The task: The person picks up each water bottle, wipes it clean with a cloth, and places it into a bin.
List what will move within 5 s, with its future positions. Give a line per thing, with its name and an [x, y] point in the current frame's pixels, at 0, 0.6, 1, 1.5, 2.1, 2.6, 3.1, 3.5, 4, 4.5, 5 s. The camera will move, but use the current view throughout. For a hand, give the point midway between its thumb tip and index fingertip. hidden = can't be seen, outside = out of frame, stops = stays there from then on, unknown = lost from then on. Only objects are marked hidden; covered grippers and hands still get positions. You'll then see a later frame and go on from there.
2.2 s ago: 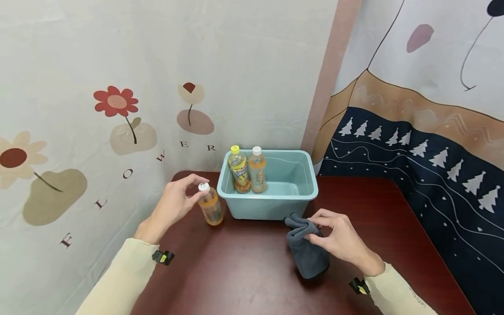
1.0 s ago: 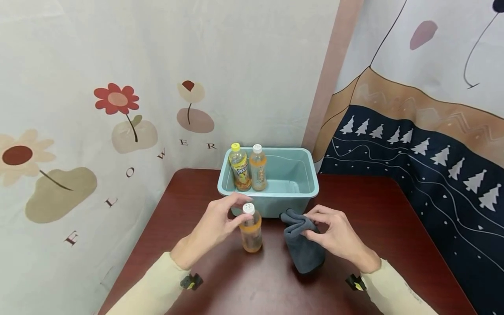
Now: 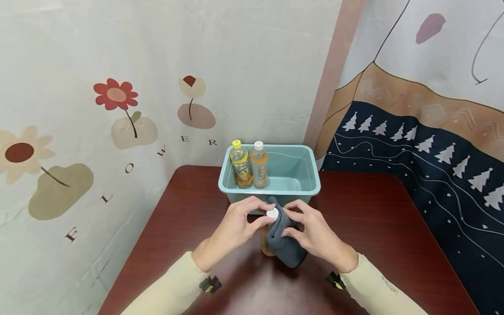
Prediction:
dark gray cloth: [286, 237] [292, 252] [292, 259] [290, 252] [287, 238] [285, 238] [290, 256] [291, 259] [292, 251] [290, 237] [291, 236]
right hand: [272, 224] [276, 233] [276, 238] [274, 231] [271, 220] [270, 222] [272, 236] [275, 240] [273, 229] [270, 218] [272, 220]

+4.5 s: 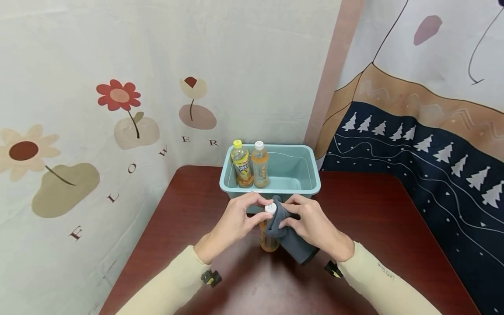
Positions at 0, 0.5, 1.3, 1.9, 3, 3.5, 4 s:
dark gray cloth: [291, 235] [292, 235] [294, 250] [295, 256] [295, 236] [295, 234] [302, 232]
right hand: [271, 217] [273, 219] [276, 232] [277, 240] [273, 219] [273, 218] [282, 215]

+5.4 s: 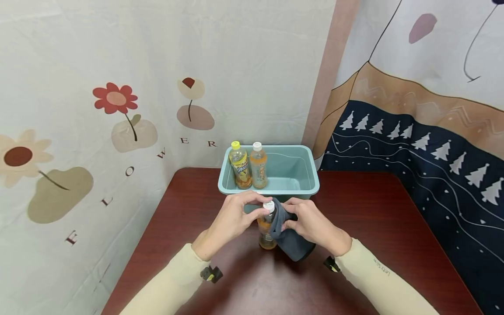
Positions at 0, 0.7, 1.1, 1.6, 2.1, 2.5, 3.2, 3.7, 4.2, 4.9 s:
dark gray cloth: [291, 234] [292, 251] [293, 255] [293, 255] [293, 251] [293, 242] [291, 234] [291, 234] [292, 241] [294, 255]
right hand: [271, 218] [274, 234] [275, 238] [274, 237] [272, 231] [273, 221] [268, 216] [271, 219] [275, 227] [277, 238]

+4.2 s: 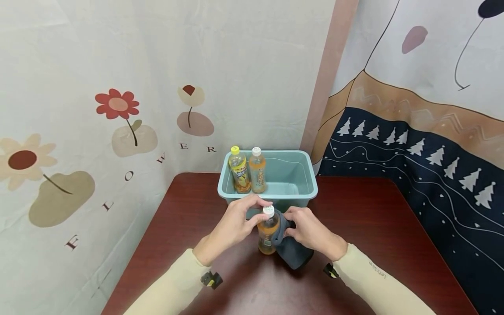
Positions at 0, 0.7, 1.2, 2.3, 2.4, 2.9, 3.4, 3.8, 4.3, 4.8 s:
dark gray cloth: [291, 244] [292, 259] [293, 255] [291, 236] [292, 236] [291, 240] [292, 253] [293, 259] [293, 258] [294, 243]
right hand: [273, 230] [275, 242] [272, 234] [268, 218] [268, 219] [273, 224] [273, 235] [277, 241] [274, 239] [273, 224]

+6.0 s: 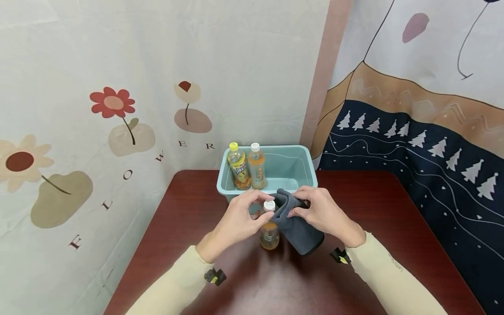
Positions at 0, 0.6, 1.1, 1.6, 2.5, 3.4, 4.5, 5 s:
dark gray cloth: [298, 227] [299, 227] [291, 232] [289, 236] [294, 256] [291, 234] [292, 245] [294, 255]
right hand: [280, 209] [281, 210] [269, 215] [271, 220] [281, 239] [271, 215] [276, 229] [277, 238]

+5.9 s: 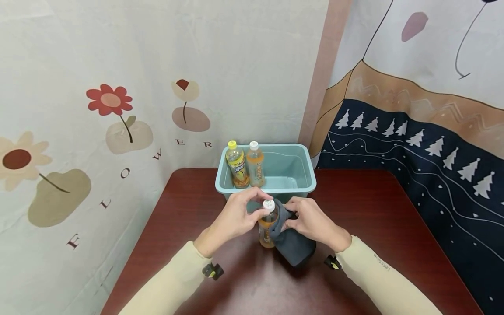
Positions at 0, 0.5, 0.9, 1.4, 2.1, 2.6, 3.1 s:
dark gray cloth: [292, 239] [290, 233] [290, 233] [293, 245] [293, 251] [293, 235] [291, 233]
right hand: [272, 220] [268, 214] [270, 217] [274, 229] [274, 233] [273, 219] [269, 216]

